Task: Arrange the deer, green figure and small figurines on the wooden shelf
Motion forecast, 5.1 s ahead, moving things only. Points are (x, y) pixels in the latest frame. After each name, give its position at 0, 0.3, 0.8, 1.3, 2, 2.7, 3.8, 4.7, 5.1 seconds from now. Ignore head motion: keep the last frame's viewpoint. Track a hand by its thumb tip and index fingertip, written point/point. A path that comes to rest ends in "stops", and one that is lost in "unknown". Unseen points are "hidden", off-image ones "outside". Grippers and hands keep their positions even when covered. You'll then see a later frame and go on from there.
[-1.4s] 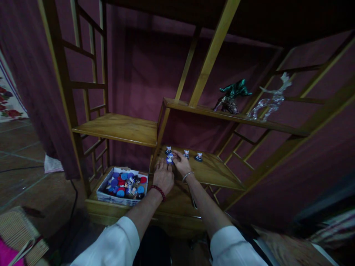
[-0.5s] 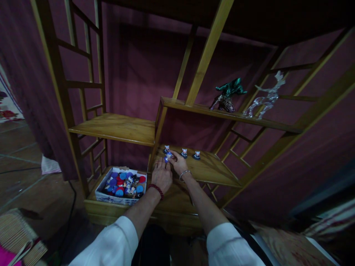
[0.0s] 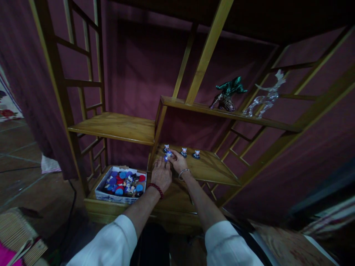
right hand: (168, 158)/(167, 151) (168, 158)/(168, 150) (175, 160)/(171, 154) (175, 159)/(170, 155) (174, 159)/(168, 155) (173, 158)/(166, 155) (185, 162)/(180, 158) stops

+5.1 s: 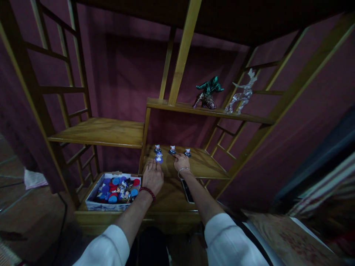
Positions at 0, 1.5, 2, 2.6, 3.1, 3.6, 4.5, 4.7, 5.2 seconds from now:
right hand: (177, 159)/(172, 156) (183, 161)/(183, 157) (183, 160)/(182, 156) (176, 160)/(169, 155) (165, 158)/(158, 156) (163, 159)/(157, 156) (160, 163)/(160, 156) (160, 162)/(160, 154) (160, 159)/(160, 157)

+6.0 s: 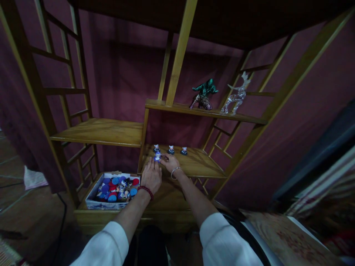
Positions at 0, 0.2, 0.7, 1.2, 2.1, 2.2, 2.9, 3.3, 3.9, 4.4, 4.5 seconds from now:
right hand: (159, 159)/(160, 156) (159, 160)/(160, 154) (159, 160)/(158, 154) (159, 161)/(158, 154) (159, 161)/(159, 155) (159, 161)/(159, 155) (167, 158)/(164, 154) (180, 158)/(178, 154) (178, 161)/(173, 150) (170, 157)/(168, 150) (169, 156)/(168, 150)

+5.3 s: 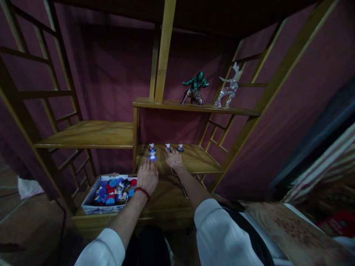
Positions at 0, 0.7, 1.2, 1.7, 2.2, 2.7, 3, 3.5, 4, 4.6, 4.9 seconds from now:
right hand: (166, 154)/(165, 149) (167, 155)/(167, 149) (168, 155)/(164, 153) (157, 156)/(152, 149) (156, 156)/(150, 150) (155, 155)/(151, 149) (156, 156)/(152, 149) (160, 157)/(154, 150) stops

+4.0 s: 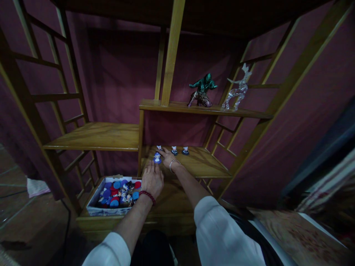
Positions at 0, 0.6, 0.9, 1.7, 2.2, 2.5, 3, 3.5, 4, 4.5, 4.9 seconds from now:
right hand: (163, 159)/(157, 151) (163, 158)/(156, 151) (166, 157)/(158, 151) (168, 161)/(160, 153) (164, 161)/(158, 158) stops

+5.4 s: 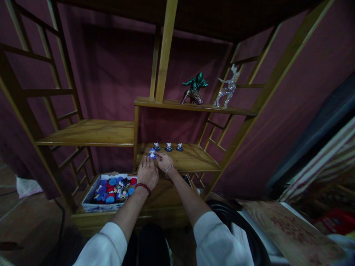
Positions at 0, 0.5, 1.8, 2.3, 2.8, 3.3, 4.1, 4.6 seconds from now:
left hand: (155, 168)/(152, 158) (155, 167)/(152, 158) (152, 181)/(154, 167) (147, 192)/(151, 178) (130, 201)/(134, 192) (120, 208)/(123, 200) (115, 201)/(116, 205) (118, 190)/(119, 186)
right hand: (158, 158)/(155, 153) (159, 158)/(155, 155) (159, 167)/(153, 164) (154, 185)/(146, 178) (136, 199)/(129, 192) (129, 200)/(122, 199) (125, 195)/(121, 195) (126, 196)/(122, 194)

